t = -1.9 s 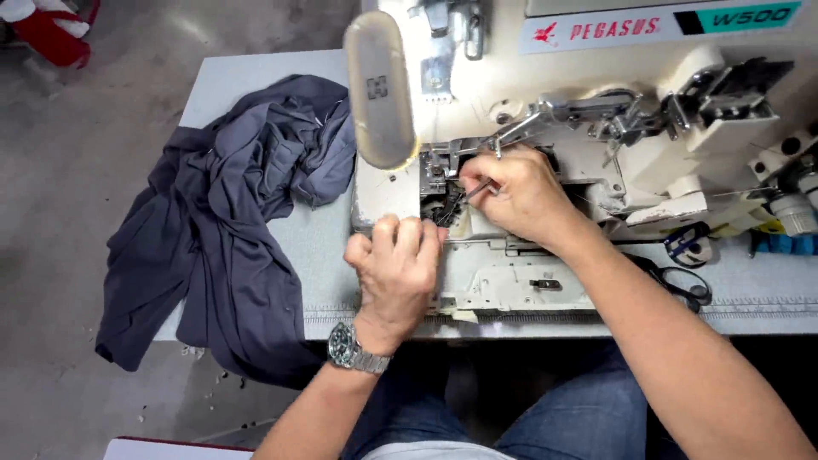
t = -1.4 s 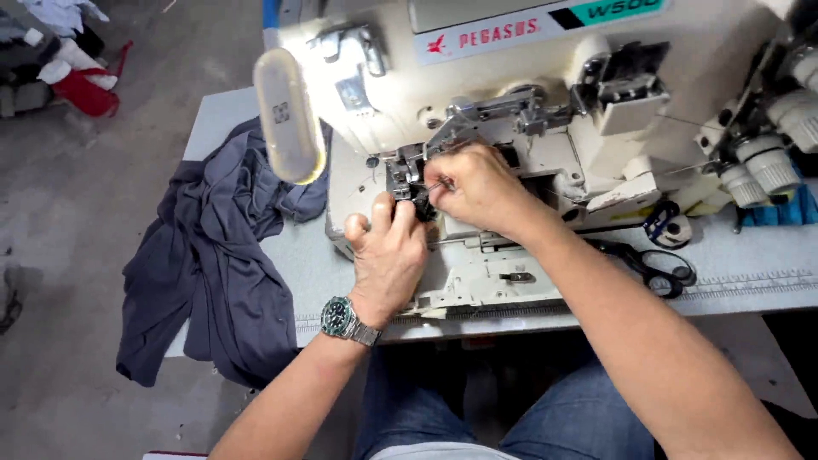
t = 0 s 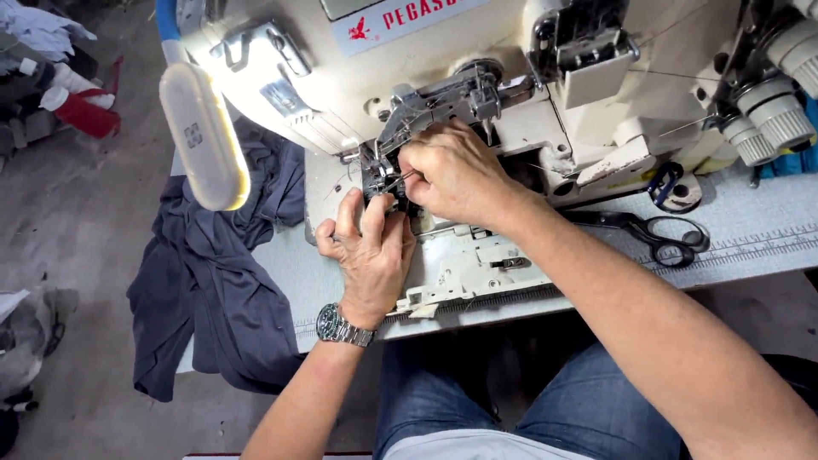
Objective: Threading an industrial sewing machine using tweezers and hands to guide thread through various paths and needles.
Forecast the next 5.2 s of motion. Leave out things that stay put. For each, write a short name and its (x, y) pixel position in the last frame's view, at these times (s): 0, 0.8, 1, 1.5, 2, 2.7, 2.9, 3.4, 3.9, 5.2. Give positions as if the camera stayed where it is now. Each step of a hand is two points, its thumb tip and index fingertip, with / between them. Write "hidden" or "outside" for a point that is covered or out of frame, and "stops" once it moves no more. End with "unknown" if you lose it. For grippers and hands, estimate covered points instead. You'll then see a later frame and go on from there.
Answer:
left hand: (400, 215)/(397, 220) (400, 226)/(401, 227) (404, 226)/(405, 227) (397, 230)/(396, 233) (398, 234)/(399, 234) (391, 239)/(391, 239) (391, 242)/(391, 243) (408, 229)/(392, 226) (407, 234)/(406, 234) (324, 227)/(312, 195)
right hand: (411, 173)/(416, 182) (414, 180)/(420, 181) (416, 176)/(409, 175) (410, 174)/(413, 180) (412, 177)/(417, 180) (414, 182)/(421, 182) (413, 184)/(417, 181) (411, 181)/(419, 180) (408, 178)/(416, 180) (395, 193)/(395, 171)

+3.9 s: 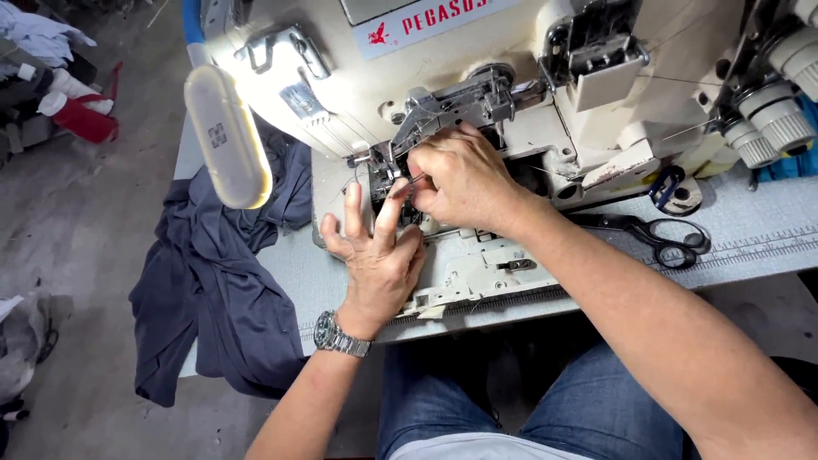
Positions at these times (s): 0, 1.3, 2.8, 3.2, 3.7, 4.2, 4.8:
metal tweezers: (414, 180) (415, 188) (491, 185) (478, 226) (487, 219) (492, 218) (494, 226)
thin white thread: hidden hidden (432, 187) (422, 203) (426, 208) (417, 241) hidden
left hand: (415, 236)/(415, 235) (336, 228)/(325, 195) (408, 186)/(411, 184) (410, 185)/(411, 183) (404, 187)/(407, 186) (395, 259)/(383, 266) (446, 222)/(464, 205)
right hand: (417, 180)/(425, 182) (404, 195)/(404, 173) (471, 194)/(452, 214) (440, 224)/(427, 220) (455, 218)/(441, 217) (460, 233)/(439, 236) (469, 249)/(451, 244)

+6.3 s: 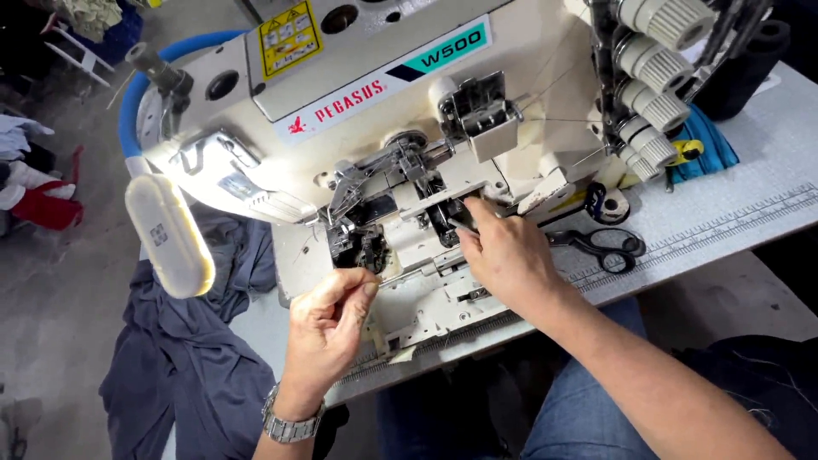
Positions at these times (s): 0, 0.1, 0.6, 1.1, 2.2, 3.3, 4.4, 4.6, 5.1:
metal tweezers: (463, 227) (461, 228) (464, 230) (437, 284) (490, 282) (465, 313) (475, 233) (484, 245) (448, 349)
thin white thread: (368, 266) (367, 268) (362, 268) (369, 304) (437, 287) (415, 306) (350, 282) (346, 285) (343, 290)
left hand: (372, 287)/(380, 291) (372, 291)/(378, 294) (372, 303)/(376, 308) (362, 338)/(372, 344) (425, 293)/(432, 294) (394, 309)/(408, 310) (368, 328)/(373, 339) (354, 346)/(358, 356) (374, 360)/(384, 357)
right hand: (461, 230)/(467, 211) (460, 233)/(475, 206) (460, 232)/(474, 202) (421, 292)/(416, 278) (451, 295)/(446, 296) (438, 319)/(455, 358) (472, 236)/(471, 227) (485, 246)/(481, 242) (403, 364)/(419, 388)

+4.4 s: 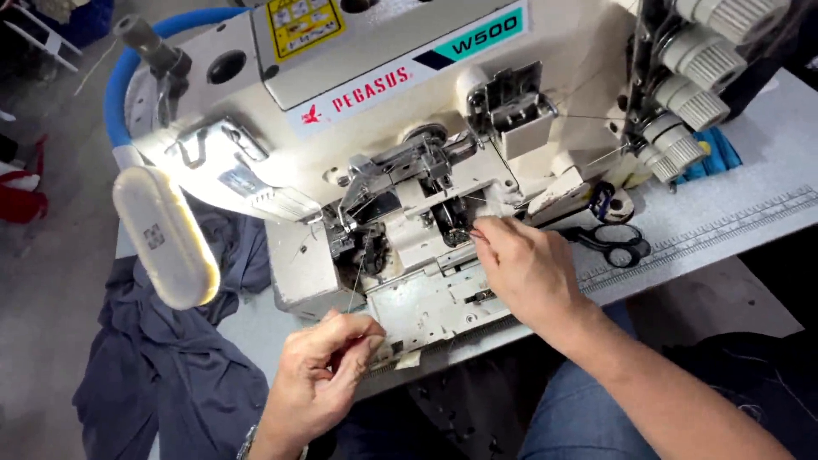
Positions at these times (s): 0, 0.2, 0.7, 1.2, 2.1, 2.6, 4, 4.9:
metal tweezers: (481, 235) (490, 247) (459, 358) (462, 353) (468, 343) (594, 367) hidden (467, 412)
black scissors: (591, 238) (591, 238) (591, 238) (591, 238) (591, 238) (591, 238) (618, 301) (441, 401)
thin white thread: (354, 287) (350, 291) (349, 297) (345, 307) (378, 367) (509, 372) (360, 285) (356, 295)
left hand: (374, 337)/(379, 348) (360, 357)/(364, 367) (385, 373)/(395, 369) (389, 353)/(392, 360) outside (493, 386)/(503, 377) (394, 322)/(391, 341) (395, 331)/(394, 344)
right hand: (478, 238)/(477, 228) (492, 249)/(488, 244) (412, 375)/(429, 400) (511, 269)/(467, 239) (416, 360)/(406, 387) (545, 382)/(517, 382) (632, 336)/(629, 362) outside/(415, 393)

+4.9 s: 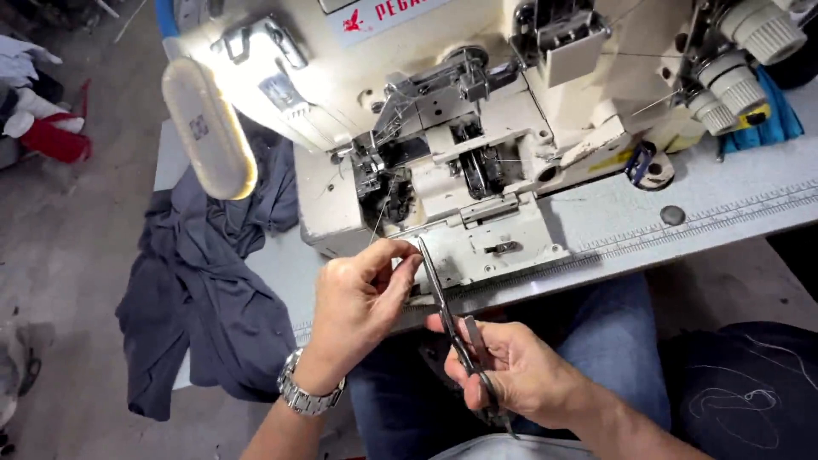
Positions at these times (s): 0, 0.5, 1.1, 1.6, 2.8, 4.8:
metal tweezers: (478, 342) (486, 340) (497, 336) (483, 338) (505, 336) hidden
black scissors: (454, 330) (630, 237) (473, 321) (455, 327) (483, 319) (679, 251)
thin white thread: (381, 220) (382, 209) (385, 209) (387, 210) (416, 222) hidden
left hand: (416, 258)/(413, 270) (400, 241)/(405, 245) (400, 243)/(406, 244) (393, 247)/(400, 252) (416, 231)/(392, 178) (432, 219)/(427, 214)
right hand: (466, 392)/(429, 325) (639, 300)/(617, 219) (508, 353)/(440, 323) (442, 393)/(408, 306) (495, 345)/(444, 317) (639, 256)/(659, 235)

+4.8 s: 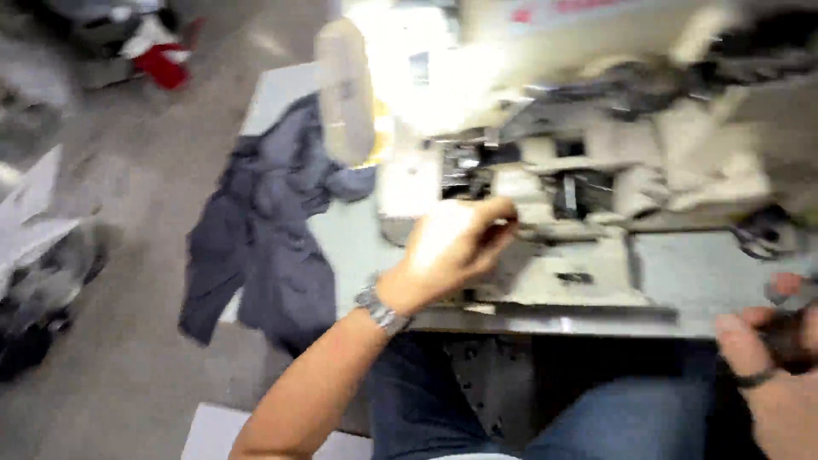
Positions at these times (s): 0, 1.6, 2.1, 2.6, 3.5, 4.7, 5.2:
metal tweezers: hidden hidden hidden hidden (578, 264) (567, 232) (557, 239)
black scissors: (782, 335) hidden hidden (705, 275) (727, 280) stops
thin white thread: hidden (470, 204) (474, 206) (482, 193) (487, 198) (481, 191) (469, 200)
left hand: (512, 230)/(508, 223) (508, 245)/(512, 247) (518, 247)/(519, 251) (506, 229)/(512, 231) (468, 201)/(478, 197) (462, 206)/(475, 194) (468, 208)/(473, 196)

